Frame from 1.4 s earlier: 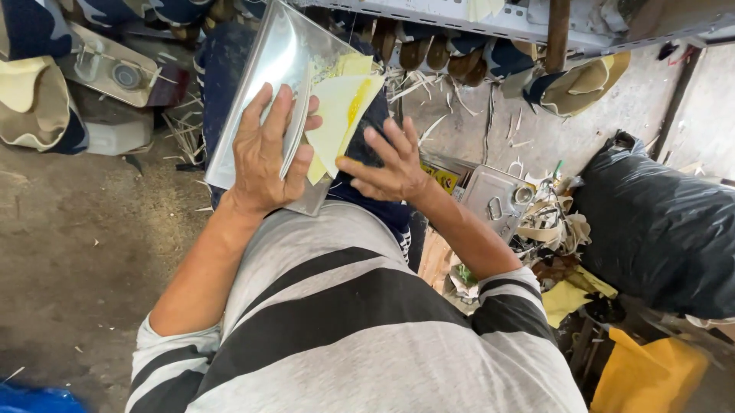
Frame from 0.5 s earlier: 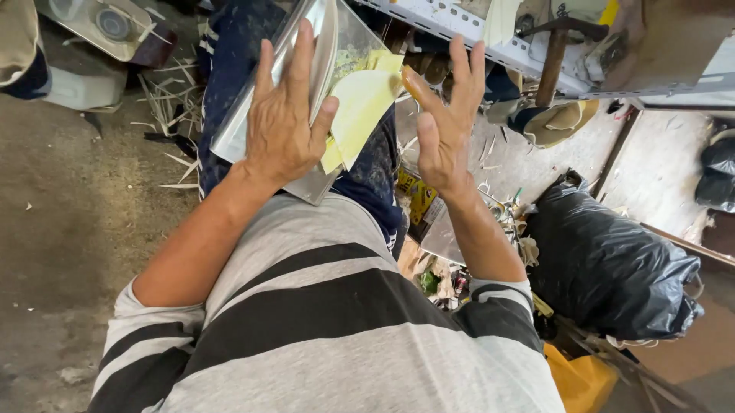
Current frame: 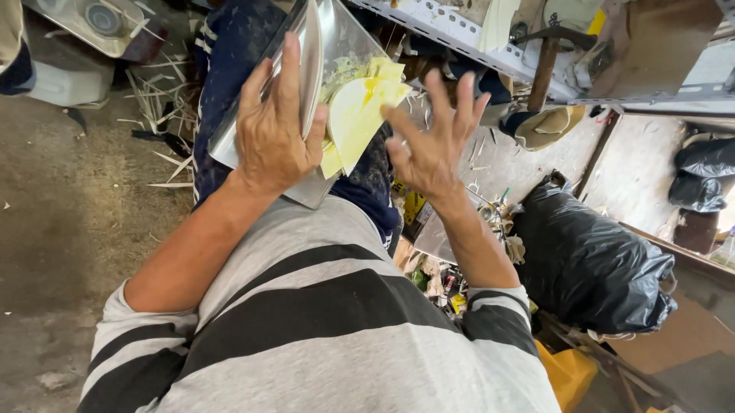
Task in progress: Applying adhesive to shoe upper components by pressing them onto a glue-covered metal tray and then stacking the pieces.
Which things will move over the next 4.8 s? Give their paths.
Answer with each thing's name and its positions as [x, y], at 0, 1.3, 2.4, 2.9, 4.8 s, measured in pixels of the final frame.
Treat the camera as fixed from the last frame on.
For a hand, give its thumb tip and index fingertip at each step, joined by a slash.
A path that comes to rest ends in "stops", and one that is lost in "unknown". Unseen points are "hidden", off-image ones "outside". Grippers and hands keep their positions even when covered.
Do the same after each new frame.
stack of white half-moon pieces: [310, 69] [268, 87] [272, 66] [275, 71] [368, 116]
notched cream strip: hidden hidden [501, 30] [521, 28] [387, 122]
left hand: [327, 105]/[290, 52] [291, 106]/[259, 45] [306, 106]/[302, 88] [307, 105]/[278, 47] [357, 162]/[362, 106]
right hand: [389, 139]/[380, 103] [335, 199]/[328, 140] [507, 48]/[559, 16] [527, 40]/[588, 27] outside

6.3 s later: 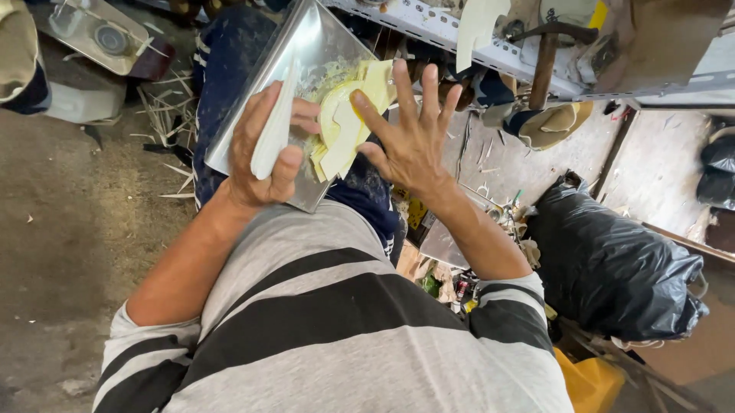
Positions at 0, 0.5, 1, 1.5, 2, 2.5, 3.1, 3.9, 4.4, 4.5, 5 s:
stack of white half-moon pieces: [276, 120] [264, 103] [263, 108] [264, 108] [262, 99] [254, 97] [243, 94] [245, 95] [269, 109] [274, 111] [293, 108]
notched cream strip: [350, 120] [350, 120] [350, 120] [350, 120] [350, 120] [350, 120] [403, 118] [361, 129] [359, 122] stops
left hand: [292, 152]/[280, 92] [286, 141]/[267, 76] [284, 139]/[264, 77] [286, 141]/[265, 78] [286, 134]/[265, 70] [281, 131]/[260, 64] [269, 130]/[261, 75] [272, 129]/[257, 73] [288, 138]/[276, 75] [290, 139]/[280, 78] [302, 142]/[303, 80]
right hand: [356, 150]/[358, 95] [346, 179]/[334, 139] [330, 230]/[311, 191] [377, 86]/[361, 37] [353, 165]/[346, 102] [348, 139]/[343, 120] [430, 115]/[432, 116] [380, 120]/[397, 102] outside unknown

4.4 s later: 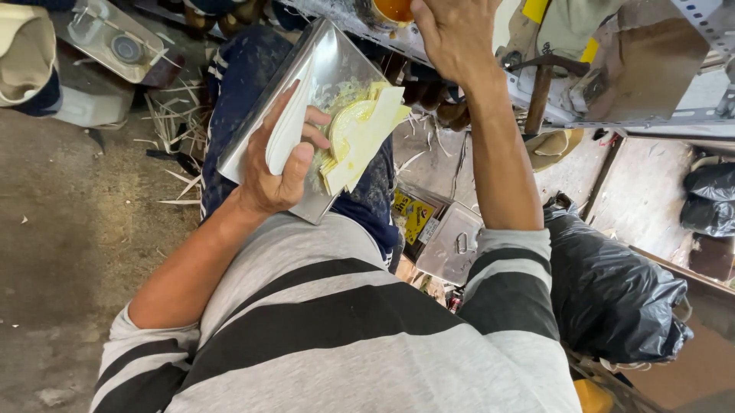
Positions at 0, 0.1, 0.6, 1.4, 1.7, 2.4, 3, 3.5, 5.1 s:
stack of white half-moon pieces: [288, 120] [293, 123] [311, 121] [345, 145] [340, 140] [284, 125] [282, 122] [284, 118] [255, 92]
left hand: [304, 149]/[297, 89] [306, 150]/[300, 92] [318, 153]/[322, 95] [344, 171]/[355, 123] [338, 168]/[348, 123] [299, 156]/[294, 95] [298, 153]/[292, 92] [301, 152]/[294, 89] [284, 119]/[304, 129]

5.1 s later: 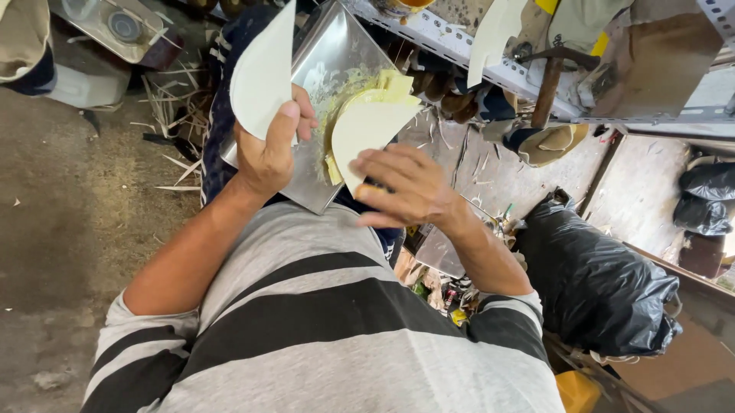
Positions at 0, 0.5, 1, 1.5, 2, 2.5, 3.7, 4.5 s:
stack of white half-moon pieces: [263, 75] [355, 143] [359, 134] [360, 141] [370, 137] [365, 132] [337, 109] [315, 121]
white half-moon piece: [367, 132] [378, 130] [386, 124] [387, 122] [386, 125] [370, 122] stops
left hand: [293, 104]/[312, 115] [353, 166]/[361, 120] [359, 172]/[363, 116] [362, 181]/[363, 122] [366, 159]/[365, 111] [362, 159]/[358, 105] [341, 138]/[338, 84] [322, 150]/[299, 94]

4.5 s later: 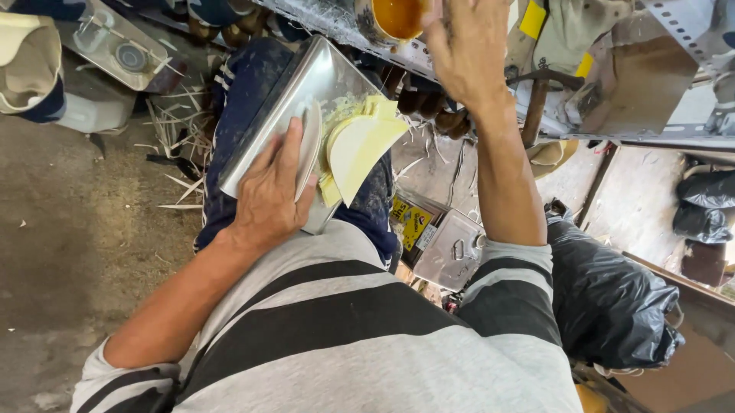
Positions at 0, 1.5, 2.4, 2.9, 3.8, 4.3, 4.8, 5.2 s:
stack of white half-moon pieces: [309, 149] [256, 112] [265, 110] [266, 111] [265, 115] [282, 125] [296, 138] [312, 149]
left hand: [316, 175]/[294, 126] [274, 139]/[296, 148] [285, 135]/[304, 145] [282, 135]/[301, 145] [283, 138]/[302, 151] [299, 151]/[319, 155] [311, 161]/[312, 112] [322, 173]/[330, 124]

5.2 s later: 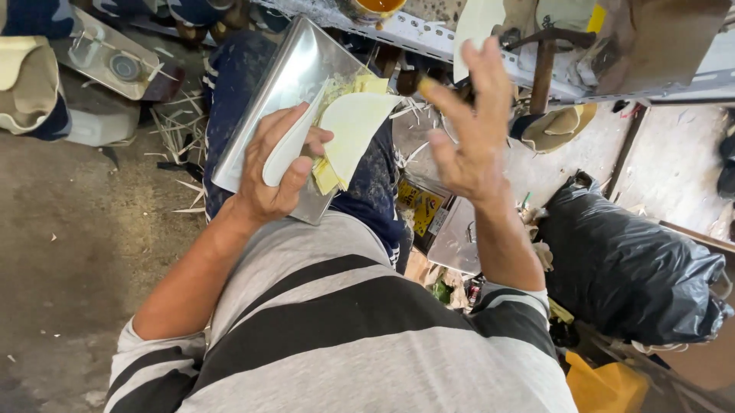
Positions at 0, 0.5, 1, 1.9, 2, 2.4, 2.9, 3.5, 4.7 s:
stack of white half-moon pieces: [291, 140] [322, 150] [295, 137] [262, 116] [260, 121] [254, 119] [255, 122] [254, 116] [257, 131]
notched cream strip: [478, 23] [478, 23] [478, 23] [478, 23] [478, 23] [478, 23] [478, 23] [478, 23] [477, 88]
left hand: [304, 164]/[307, 111] [325, 172]/[326, 122] [308, 162]/[304, 112] [278, 145]/[267, 91] [277, 146]/[266, 90] [274, 148]/[261, 91] [276, 144]/[259, 90] [274, 140]/[257, 86] [289, 151]/[308, 145]
right hand: [434, 128]/[421, 81] [372, 151]/[379, 110] [364, 156]/[363, 110] [351, 184]/[343, 143] [365, 168]/[356, 127] [338, 153]/[327, 101] [343, 180]/[318, 145] [375, 166]/[358, 126] [516, 91]/[626, 80]

